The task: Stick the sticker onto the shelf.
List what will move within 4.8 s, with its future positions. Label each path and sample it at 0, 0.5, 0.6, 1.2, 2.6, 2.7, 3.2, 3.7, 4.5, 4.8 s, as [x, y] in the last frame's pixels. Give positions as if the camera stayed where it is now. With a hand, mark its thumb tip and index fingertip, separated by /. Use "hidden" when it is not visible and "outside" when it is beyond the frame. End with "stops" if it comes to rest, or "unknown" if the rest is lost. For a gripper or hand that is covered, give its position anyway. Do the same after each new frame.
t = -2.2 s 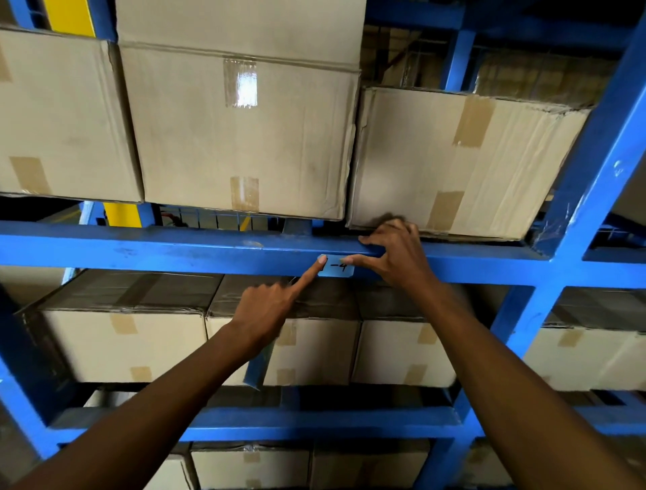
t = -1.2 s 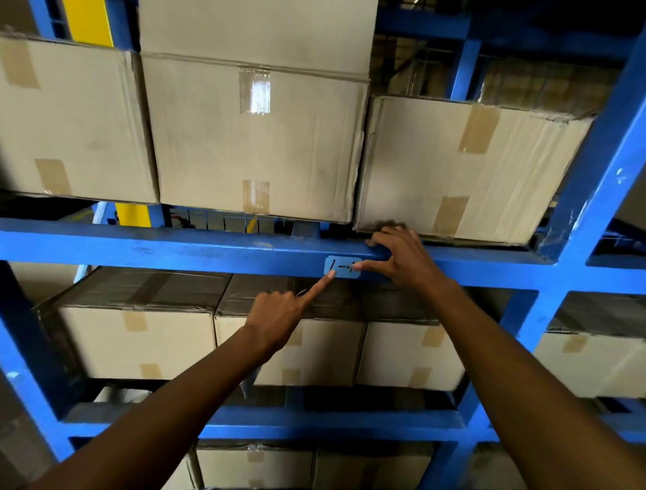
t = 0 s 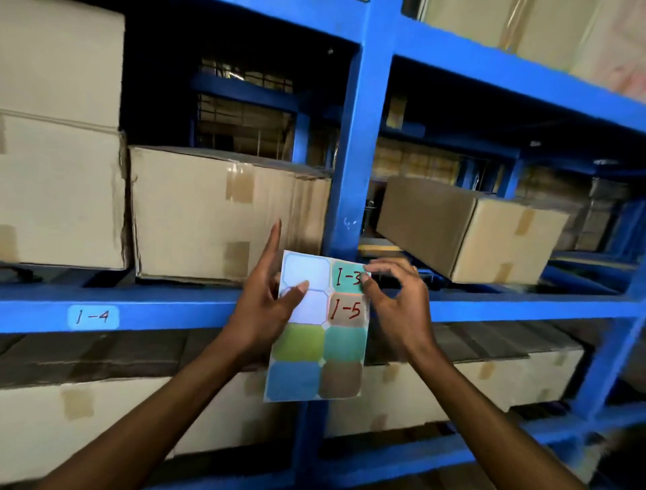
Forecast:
sheet of colored stickers: [321, 327] [362, 273] [360, 267] [399, 210] [467, 159] [462, 161] [461, 163] [458, 165] [456, 162] [453, 158]
teal sticker marked 1-3: [349, 278] [374, 220] [381, 212] [472, 147] [547, 81] stops
tan sticker marked 1-5: [347, 310] [377, 249] [378, 242] [420, 198] [485, 153] [480, 154] [477, 156] [475, 158] [469, 151] [467, 149]
left hand: [307, 281]/[275, 219] [347, 229]/[340, 159] [345, 220]/[333, 154] [400, 172]/[418, 111] [491, 115]/[528, 65] [486, 117]/[523, 67] [483, 120]/[525, 67] [478, 121]/[523, 68] [477, 119]/[526, 66] [477, 115]/[531, 63]
right hand: [363, 276]/[362, 273] [381, 223]/[379, 224] [392, 213]/[390, 216] [472, 144]/[476, 142] [549, 76]/[546, 73] [550, 75]/[547, 73] [549, 70]/[552, 74] [559, 68]/[555, 79] [545, 74]/[555, 61] [537, 102]/[539, 64]

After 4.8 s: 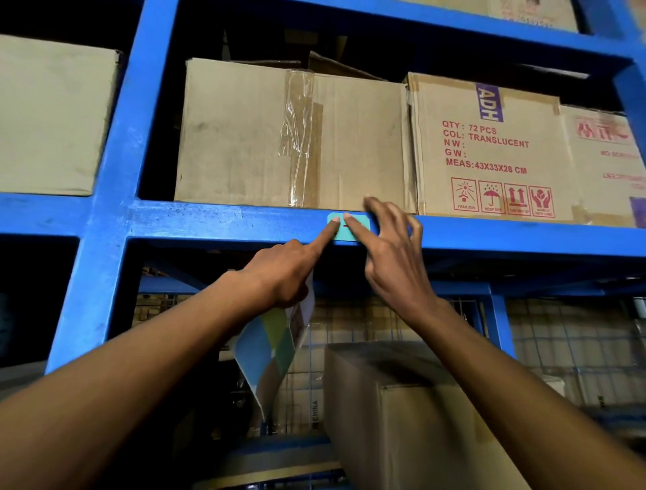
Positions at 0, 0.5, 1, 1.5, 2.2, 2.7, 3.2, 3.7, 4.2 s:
sheet of colored stickers: [276, 341] [284, 350] [339, 406] [358, 445] outside outside outside outside outside
tan sticker marked 1-5: [297, 323] [313, 338] [365, 374] [382, 407] outside outside outside outside outside
left hand: [301, 277]/[337, 210] [304, 285]/[334, 209] [315, 345]/[295, 277] [324, 376]/[305, 309] outside outside outside outside outside
right hand: [377, 247]/[352, 208] [385, 275]/[363, 225] [403, 338]/[387, 313] [402, 404]/[398, 388] outside outside outside outside outside

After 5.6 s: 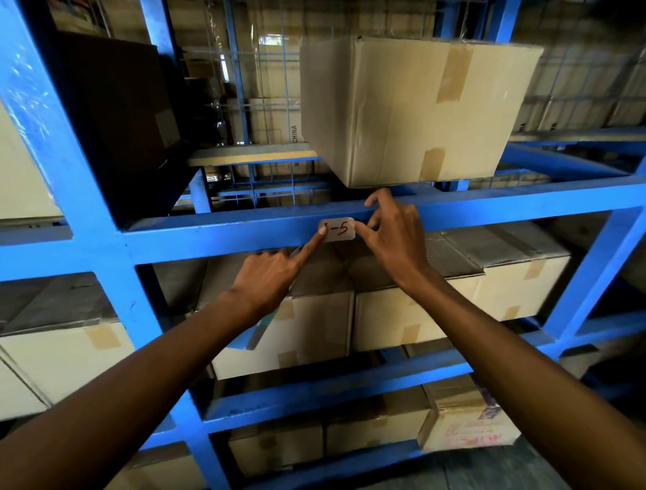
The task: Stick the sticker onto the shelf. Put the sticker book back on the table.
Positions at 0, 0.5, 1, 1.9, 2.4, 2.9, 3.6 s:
sheet of colored stickers: [255, 329] [256, 335] [254, 334] [280, 308] [246, 375] hidden hidden
left hand: [295, 269]/[320, 224] [287, 259]/[322, 213] [288, 270]/[321, 227] [291, 278]/[302, 221] [230, 328]/[220, 255] outside unknown
right hand: [352, 222]/[366, 204] [359, 218]/[373, 200] [346, 238]/[348, 202] [354, 224]/[360, 201] [288, 404]/[313, 359] unknown

